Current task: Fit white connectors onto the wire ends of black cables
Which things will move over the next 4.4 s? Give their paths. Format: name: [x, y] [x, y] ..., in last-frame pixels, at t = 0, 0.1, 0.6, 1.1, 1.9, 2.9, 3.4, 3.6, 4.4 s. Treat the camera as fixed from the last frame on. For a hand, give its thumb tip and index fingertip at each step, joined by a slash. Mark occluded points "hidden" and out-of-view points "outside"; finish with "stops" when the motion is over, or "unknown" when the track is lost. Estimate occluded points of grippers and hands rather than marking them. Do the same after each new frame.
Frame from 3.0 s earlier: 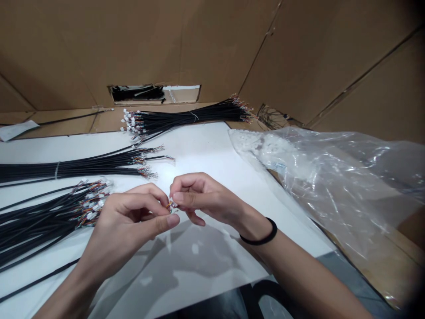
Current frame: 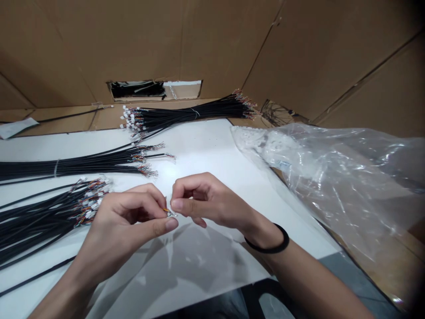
black cable with colored wire ends: [65, 262] [66, 262] [66, 261] [34, 290] [30, 291] outside [38, 272] [45, 273] [53, 278]
small white connector: [172, 213] [172, 212] [170, 213] [166, 206] [167, 194] [164, 192] [170, 193] [171, 195] [171, 192]
left hand: [176, 219]/[165, 229] [176, 219]/[164, 230] [176, 216]/[164, 228] [172, 213]/[160, 224] [167, 198]/[163, 200] [165, 188]/[163, 197] [164, 200]/[168, 205] [168, 200]/[165, 207] [166, 197]/[164, 198]
right hand: [168, 211]/[179, 213] [167, 209]/[179, 213] [160, 216]/[181, 219] [169, 211]/[160, 203] [166, 198]/[168, 203] [164, 195]/[167, 202] [169, 192]/[178, 202] stops

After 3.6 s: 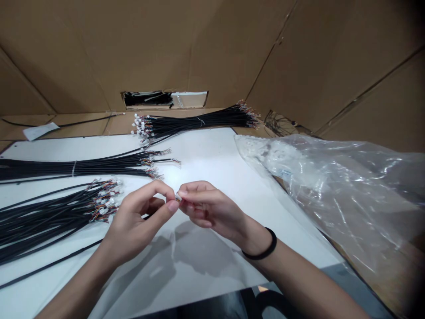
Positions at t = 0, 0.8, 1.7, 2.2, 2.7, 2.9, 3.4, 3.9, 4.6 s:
black cable with colored wire ends: [76, 253] [85, 256] [81, 260] [75, 261] [53, 281] [57, 278] [61, 278] [56, 277] [55, 284]
left hand: [176, 200]/[173, 207] [175, 198]/[173, 198] [165, 194]/[165, 199] [171, 198]/[171, 203] [175, 202]/[169, 209] [176, 201]/[170, 209] [170, 196]/[169, 201] [168, 199]/[169, 203] [166, 198]/[169, 201]

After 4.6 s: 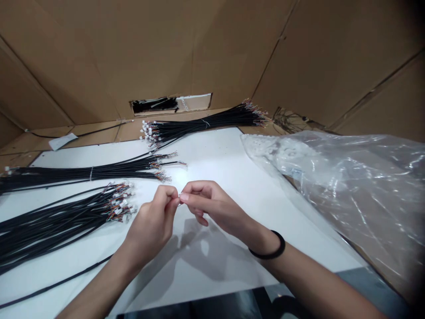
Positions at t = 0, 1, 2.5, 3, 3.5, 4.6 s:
black cable with colored wire ends: [83, 271] [83, 270] [90, 266] [89, 264] [92, 261] [94, 253]
small white connector: [181, 198] [181, 199] [182, 199] [183, 199] [185, 204] [184, 206]
left hand: [173, 199]/[176, 201] [172, 201]/[177, 205] [181, 199]/[179, 205] [176, 202]/[178, 207] [178, 207]/[182, 211] [175, 211]/[183, 210]
right hand: [178, 198]/[181, 206] [179, 195]/[183, 207] [180, 199]/[191, 208] [181, 198]/[191, 207] [185, 199]/[191, 212] [183, 201]/[193, 213]

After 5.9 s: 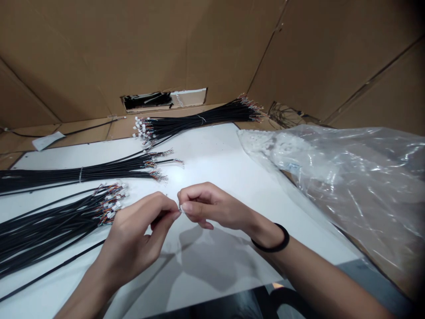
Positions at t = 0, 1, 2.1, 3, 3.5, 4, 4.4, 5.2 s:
black cable with colored wire ends: [80, 255] [70, 260] [62, 261] [62, 256] [64, 255] [64, 259] [64, 263] [76, 255]
small white connector: [181, 207] [181, 205] [182, 198] [183, 198] [183, 198] [180, 198] stops
left hand: [173, 209]/[176, 220] [174, 204]/[177, 211] [169, 205]/[178, 201] [172, 202]/[175, 201] [168, 199]/[173, 194] [164, 193]/[165, 187] [167, 196]/[168, 197] [174, 204]/[170, 214]
right hand: [179, 207]/[192, 217] [177, 204]/[189, 214] [174, 198]/[186, 209] [180, 206]/[178, 205] [183, 199]/[182, 207] [181, 198]/[181, 206] [180, 195]/[180, 207] [179, 200]/[177, 205]

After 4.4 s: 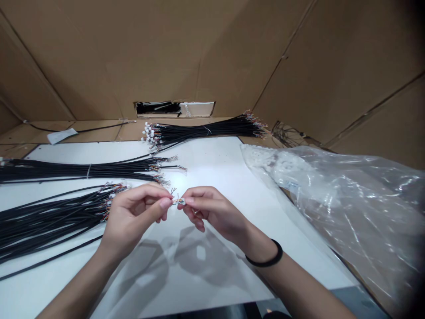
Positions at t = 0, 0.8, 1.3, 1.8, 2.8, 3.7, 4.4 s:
black cable with colored wire ends: [77, 248] [86, 243] [84, 245] [83, 246] [82, 248] [80, 252] [86, 251]
left hand: [171, 199]/[172, 200] [176, 208]/[172, 217] [178, 208]/[172, 218] [179, 207]/[175, 215] stops
right hand: [183, 200]/[181, 211] [182, 204]/[179, 209] [181, 205]/[178, 212] [180, 206]/[178, 211] [174, 214]/[177, 214] [178, 207]/[178, 210] [181, 210]/[176, 213]

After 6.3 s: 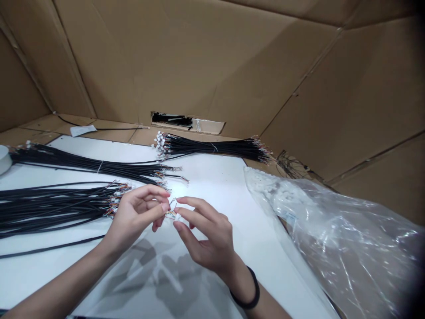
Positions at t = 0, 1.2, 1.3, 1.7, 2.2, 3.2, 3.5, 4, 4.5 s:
black cable with colored wire ends: [73, 244] [73, 242] [73, 242] [71, 244] [73, 244] [75, 243] [75, 242] [76, 242] [84, 238]
left hand: [171, 202]/[167, 198] [170, 204]/[171, 206] [171, 203]/[170, 205] [170, 201]/[171, 206] [174, 204]/[172, 209] [173, 203]/[173, 211] [174, 203]/[173, 212] [175, 206]/[176, 216] [176, 212]/[170, 220]
right hand: [178, 222]/[175, 213] [179, 221]/[177, 216] [180, 221]/[177, 216] [179, 224]/[174, 220] [179, 225]/[174, 220] [178, 216]/[175, 210] [178, 216]/[176, 212] [182, 204]/[185, 225] [182, 204]/[184, 225]

